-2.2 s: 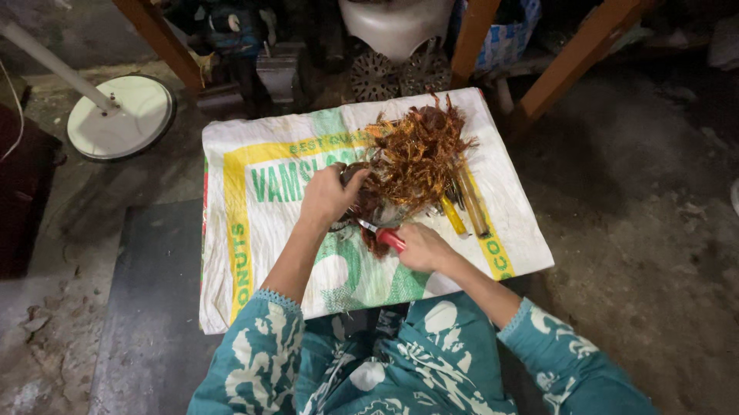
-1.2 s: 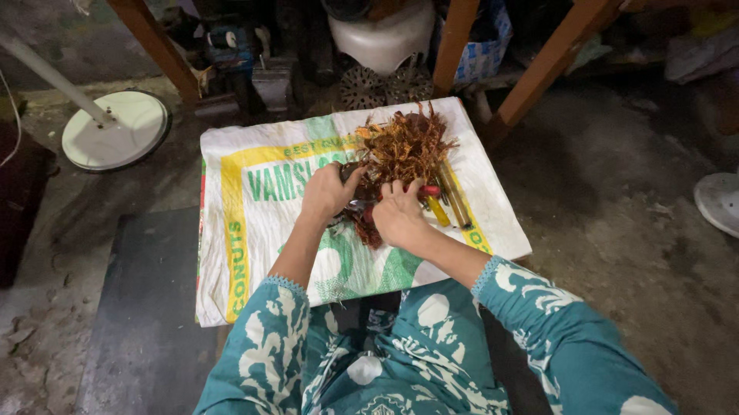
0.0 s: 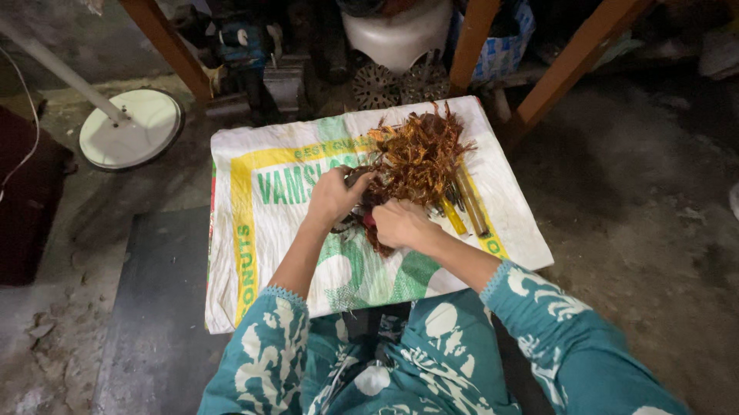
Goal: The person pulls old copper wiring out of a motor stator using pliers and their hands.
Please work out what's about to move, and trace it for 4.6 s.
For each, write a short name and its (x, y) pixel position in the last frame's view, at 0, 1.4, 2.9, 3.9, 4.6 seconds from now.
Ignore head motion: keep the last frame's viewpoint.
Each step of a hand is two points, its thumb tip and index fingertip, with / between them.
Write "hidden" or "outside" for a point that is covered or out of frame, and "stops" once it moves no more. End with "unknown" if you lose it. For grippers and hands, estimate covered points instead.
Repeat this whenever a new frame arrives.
red-handled pliers: (375, 218) (405, 213) (404, 212) (389, 203) (388, 214)
left hand: (373, 173)/(353, 178) (359, 159)/(346, 176) (374, 162)/(354, 173) (373, 164)/(351, 166) (368, 166)/(351, 176)
right hand: (388, 230)/(388, 224) (416, 225)/(414, 227) (423, 238)/(418, 222) (392, 227)/(400, 215) (408, 232)/(402, 220)

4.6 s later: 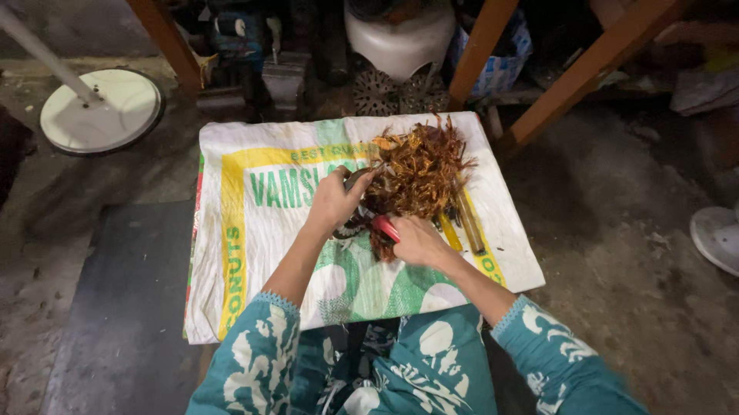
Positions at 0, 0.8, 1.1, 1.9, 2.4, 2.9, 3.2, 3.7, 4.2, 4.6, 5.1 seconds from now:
round metal motor stator: (354, 204) (344, 208) stops
left hand: (369, 177)/(349, 184) (336, 175)/(334, 191) (333, 172)/(329, 188) (311, 207)/(313, 200) (313, 207)/(321, 210) (314, 208)/(321, 210) (315, 208)/(321, 210) (316, 207)/(321, 211) (317, 207)/(321, 208) stops
right hand: (403, 244)/(397, 232) (399, 256)/(395, 239) (389, 252)/(392, 236) stops

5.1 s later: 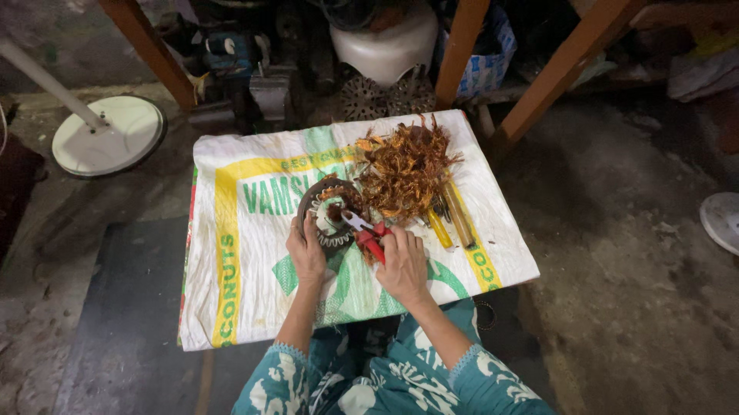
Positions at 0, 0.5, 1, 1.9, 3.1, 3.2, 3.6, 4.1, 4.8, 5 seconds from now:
red-handled pliers: (367, 234) (382, 230) (387, 238) (389, 231) (382, 220) (382, 221) (383, 227) (390, 237) (385, 234) (389, 228)
left hand: (310, 215)/(312, 212) (320, 217)/(313, 214) (317, 220)/(309, 217) (322, 224)/(310, 223) (330, 227)/(315, 229) (330, 226)/(314, 228) (331, 227)/(316, 229) (323, 225)/(313, 223) stops
right hand: (383, 255)/(385, 241) (398, 257)/(399, 234) (403, 269)/(403, 246) (411, 256)/(410, 239) (390, 237)/(397, 216) (389, 237)/(396, 213) (394, 241)/(403, 224) (406, 261)/(401, 253) (409, 261)/(399, 254) (412, 256)/(408, 233)

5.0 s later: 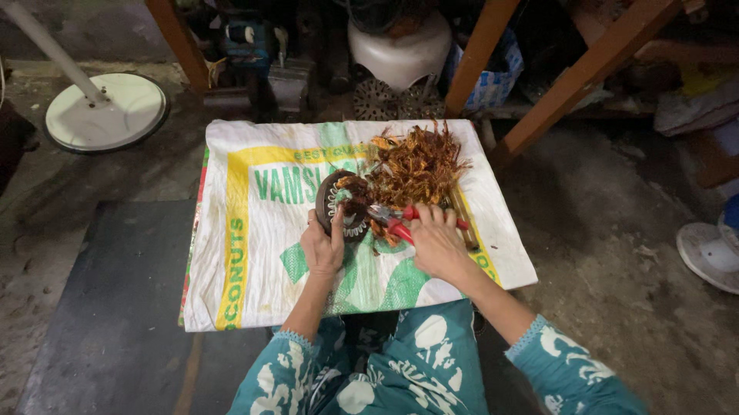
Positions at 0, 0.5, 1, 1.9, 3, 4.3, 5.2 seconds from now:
round metal motor stator: (343, 206) (344, 205) (348, 205) (341, 204) (353, 202) (359, 206) (363, 206)
left hand: (339, 211)/(326, 214) (346, 214)/(331, 217) (354, 217)/(336, 220) (331, 209)/(323, 209) (366, 227)/(336, 202) (363, 231)/(347, 207) (363, 234)/(346, 208)
right hand: (422, 249)/(419, 228) (409, 240)/(414, 222) (401, 230)/(409, 213) (410, 248)/(408, 242) (417, 248)/(415, 241) (411, 226)/(417, 211) (426, 232)/(426, 224)

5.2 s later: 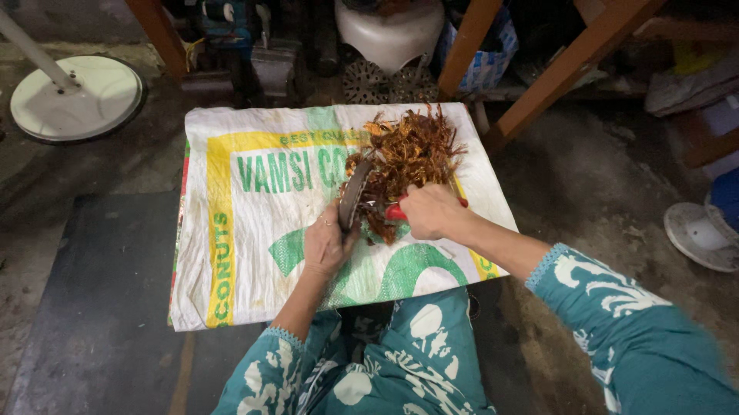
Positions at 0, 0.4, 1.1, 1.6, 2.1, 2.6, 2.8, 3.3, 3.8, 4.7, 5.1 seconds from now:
round metal motor stator: (354, 196) (353, 193) (348, 195) (343, 190) (344, 191) (351, 195) (352, 195) (353, 196) (355, 195) (340, 190) (343, 191)
red-handled pliers: (397, 210) (397, 218) (395, 225) (387, 227) (397, 200) (401, 213) (401, 213) (393, 210) (387, 210) (388, 220) (394, 223)
left hand: (355, 225)/(337, 199) (351, 218)/(335, 204) (343, 215)/(328, 206) (337, 211)/(320, 203) (342, 211)/(320, 203) (350, 213)/(327, 210) (350, 213)/(328, 212) (351, 214)/(329, 213) (353, 218)/(333, 214) (340, 209)/(319, 202) (341, 209)/(318, 206)
right hand: (421, 222)/(420, 213) (427, 237)/(424, 236) (413, 249)/(410, 248) (408, 253)/(407, 250) (417, 207)/(426, 197) (423, 230)/(423, 219) (423, 232)/(424, 217) (408, 231)/(415, 212) (404, 223)/(408, 211) (404, 237)/(403, 238) (405, 246)/(408, 240)

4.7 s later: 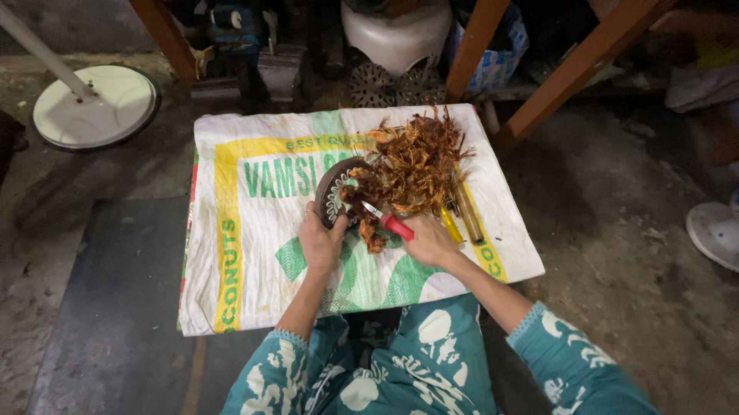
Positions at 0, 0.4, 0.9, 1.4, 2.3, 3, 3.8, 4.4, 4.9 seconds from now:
red-handled pliers: (393, 224) (398, 226) (399, 220) (385, 212) (379, 214) (392, 219) (401, 221) (394, 219) (384, 217)
left hand: (344, 213)/(323, 205) (345, 213)/(322, 209) (351, 217)/(329, 212) (355, 216)/(333, 216) (356, 216)/(334, 216) (342, 206)/(325, 203) (351, 216)/(333, 214) (354, 215)/(334, 213) (357, 219)/(341, 204)
right hand: (409, 240)/(408, 241) (410, 249)/(413, 243) (420, 247)/(420, 228) (394, 226)/(406, 208) (397, 232)/(401, 228) (407, 242)/(403, 240) (427, 242)/(426, 236) (410, 242)/(415, 223) (390, 235)/(399, 222)

